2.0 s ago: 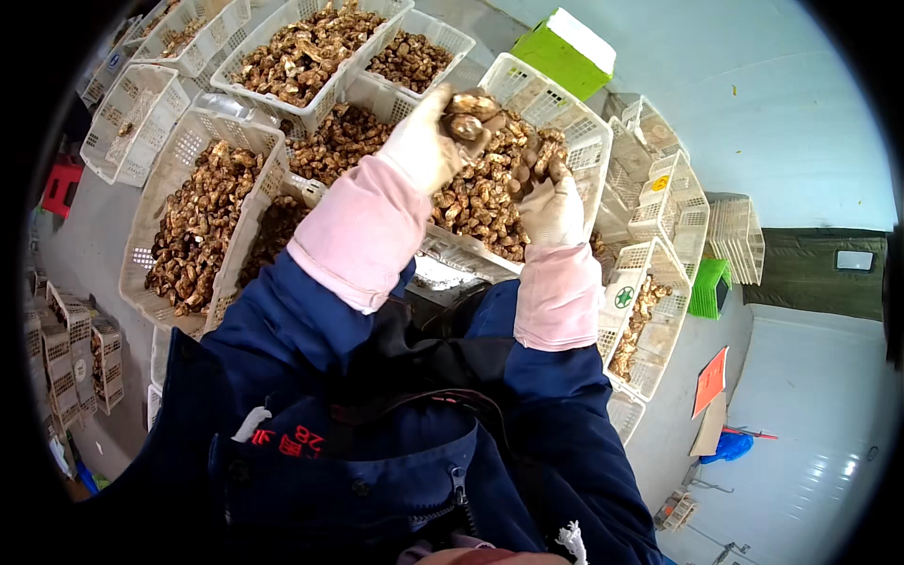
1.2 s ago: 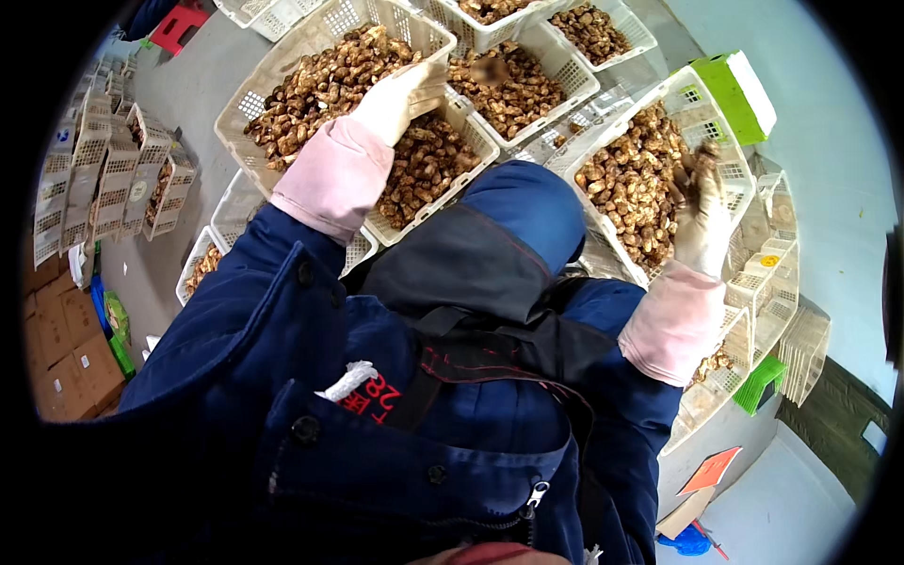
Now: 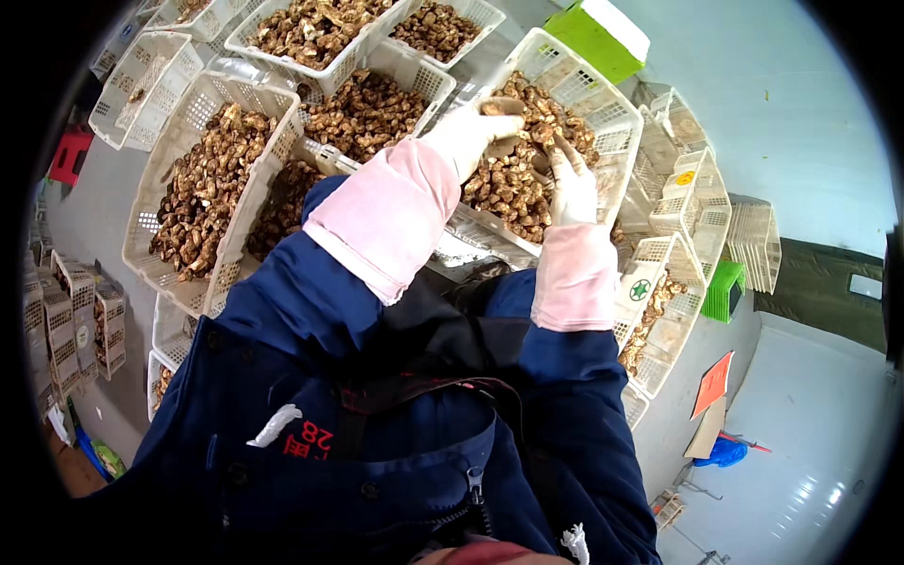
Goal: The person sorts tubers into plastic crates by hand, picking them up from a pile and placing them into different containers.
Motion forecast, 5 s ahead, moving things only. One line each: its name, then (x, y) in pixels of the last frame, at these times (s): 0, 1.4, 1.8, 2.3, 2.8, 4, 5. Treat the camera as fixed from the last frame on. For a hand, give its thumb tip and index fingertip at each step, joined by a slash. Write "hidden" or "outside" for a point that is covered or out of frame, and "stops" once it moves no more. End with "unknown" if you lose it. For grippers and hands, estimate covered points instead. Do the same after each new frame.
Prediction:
brown-capped mushroom: (494, 109) (502, 108) (487, 96) (483, 96) (518, 111) (529, 133) (545, 140)
left hand: (529, 126)/(532, 114) (521, 116)/(520, 103) (509, 99)/(507, 92) (510, 100)/(505, 90) (544, 117)/(546, 106) (557, 147)/(556, 130) (575, 158)/(579, 146)
right hand: (562, 156)/(561, 144) (531, 198)/(535, 178) (512, 218)/(512, 198) (530, 156)/(533, 133) (595, 144)/(581, 128) (619, 197)/(615, 180) (587, 180)/(570, 172)

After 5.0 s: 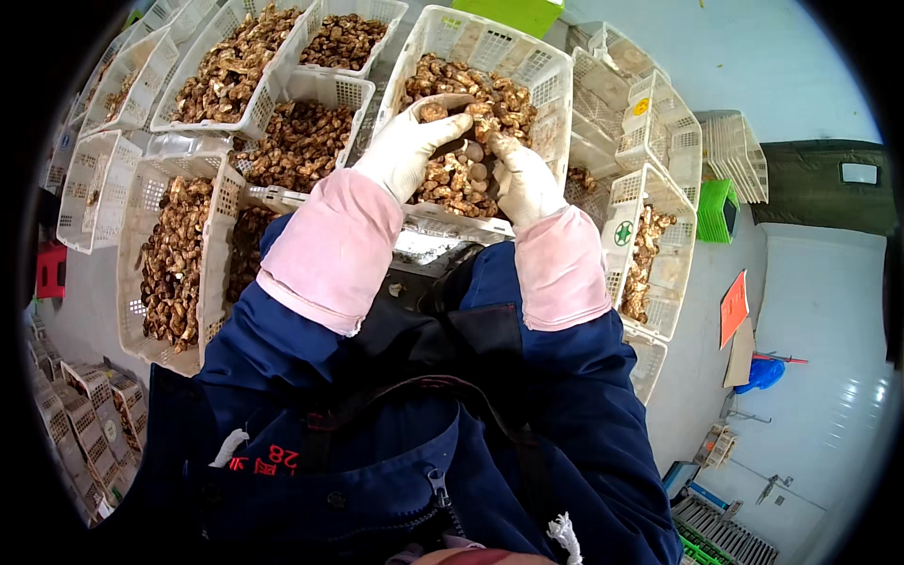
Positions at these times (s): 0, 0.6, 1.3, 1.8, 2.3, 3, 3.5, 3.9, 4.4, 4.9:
brown-capped mushroom: (432, 112) (445, 114) (419, 109) (464, 120) (599, 151) hidden hidden hidden hidden hidden
left hand: (468, 118)/(474, 103) (479, 123)/(490, 98) (374, 63)/(434, 65) (425, 76)/(448, 61) (393, 75)/(418, 73) (368, 78)/(389, 72) (387, 87)/(406, 80) (394, 82)/(407, 74) (427, 96)/(440, 79) (439, 99)/(439, 86)
right hand: (498, 135)/(480, 133) (489, 136)/(490, 110) (582, 128)/(591, 120) (467, 125)/(469, 114) (599, 152)/(603, 149) (487, 122)/(481, 108) (473, 144)/(492, 121) (468, 122)/(486, 98) (464, 127)/(474, 93) (466, 134)/(454, 121)

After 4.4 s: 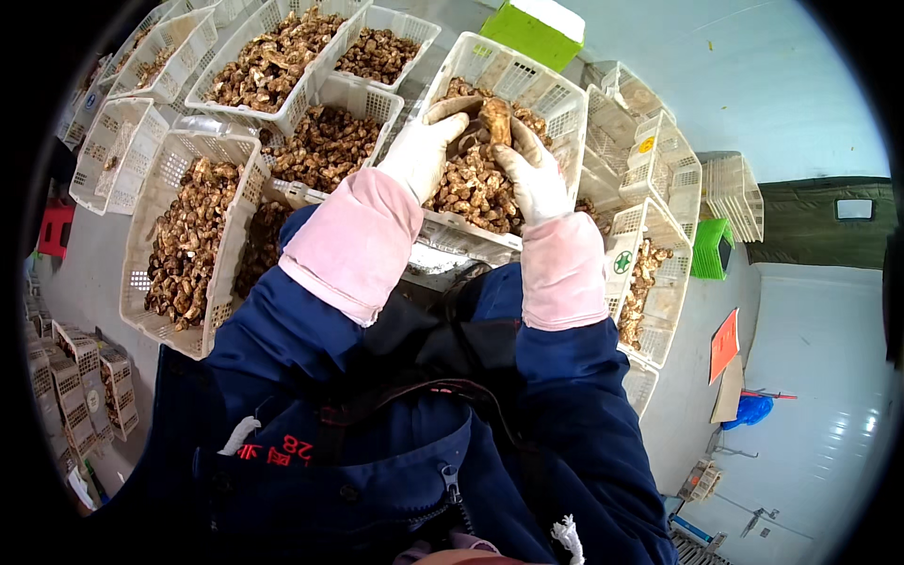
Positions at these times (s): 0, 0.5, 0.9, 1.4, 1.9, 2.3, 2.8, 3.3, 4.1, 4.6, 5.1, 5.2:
thick tan mushroom: (496, 120) (493, 128) (482, 132) (502, 113) (474, 111) (486, 104) (312, 100) (205, 233) hidden hidden hidden hidden
left hand: (471, 113)/(481, 101) (484, 117)/(482, 106) (488, 132)/(489, 120) (492, 125)/(500, 119) (481, 119)/(482, 116) (479, 122)/(478, 114) (319, 124)/(321, 114) (211, 246)/(208, 238) (325, 108)/(336, 93) (403, 103)/(408, 95) (434, 116)/(440, 108) (451, 126)/(453, 113)
right hand: (497, 145)/(506, 118) (499, 152)/(488, 140) (486, 150)/(483, 141) (511, 138)/(493, 133) (480, 145)/(481, 127) (488, 135)/(492, 125) (477, 136)/(471, 121) (468, 146)/(464, 131) (524, 170)/(526, 160) (448, 158)/(451, 130) (502, 123)/(481, 123) (499, 122)/(473, 126)

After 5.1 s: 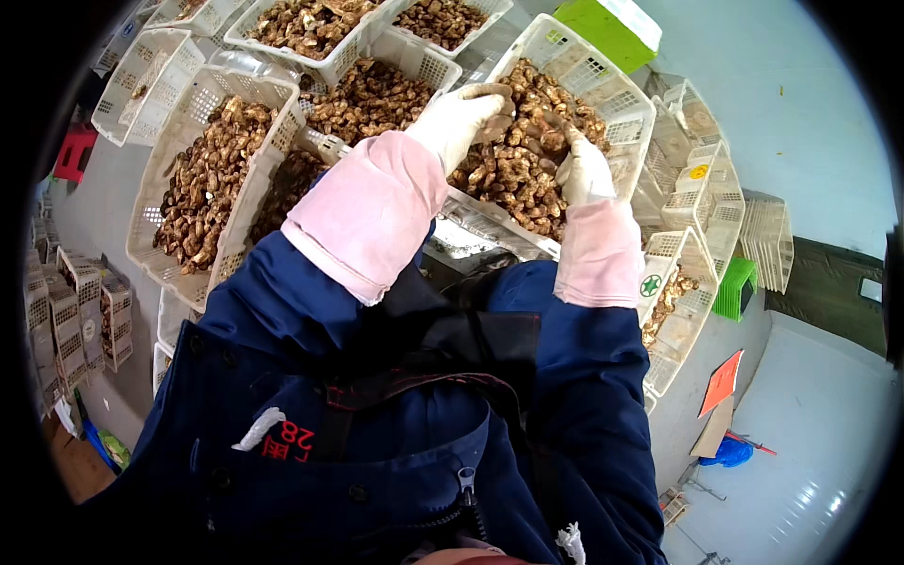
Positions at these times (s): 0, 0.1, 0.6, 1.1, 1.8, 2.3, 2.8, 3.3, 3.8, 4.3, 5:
stubby brown mushroom: (549, 136) (545, 136) (463, 79) (491, 102) (263, 154) (293, 225) (274, 217) (274, 234) (239, 244) hidden hidden
mottled tan mushroom: hidden hidden hidden (577, 116) (273, 125) (291, 205) (261, 202) (268, 203) (236, 204) (168, 176) (229, 55)
left hand: (501, 100)/(508, 91) (518, 115)/(522, 101) (488, 75)/(492, 80) (512, 102)/(513, 101) (262, 119)/(281, 101) (277, 211)/(285, 194) (246, 205)/(257, 182) (246, 207)/(265, 190) (221, 198)/(247, 186) (151, 188)/(163, 171) (202, 73)/(219, 61)
right hand: (570, 124)/(547, 117) (569, 122)/(539, 119) (509, 129)/(524, 108) (583, 115)/(566, 119) (559, 123)/(565, 99) (548, 130)/(554, 106) (545, 138)/(552, 113) (541, 147)/(546, 120) (543, 156)/(549, 128) (538, 157)/(541, 129) (508, 167)/(512, 136)

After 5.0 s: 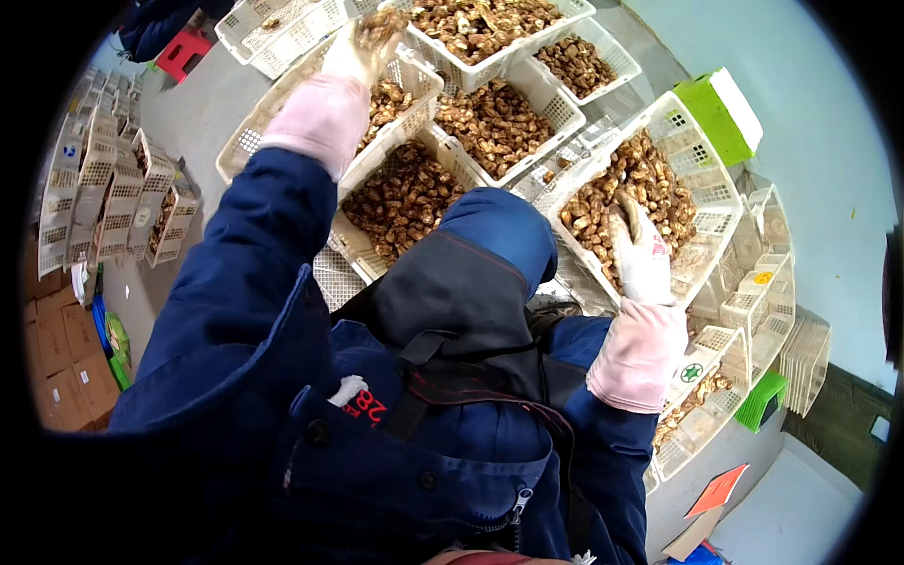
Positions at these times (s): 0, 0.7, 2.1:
left hand: (353, 33)/(369, 28) (567, 108)/(582, 105) (613, 177)/(624, 183)
right hand: (614, 218)/(623, 192) (662, 242)/(672, 228) (632, 153)/(645, 155)

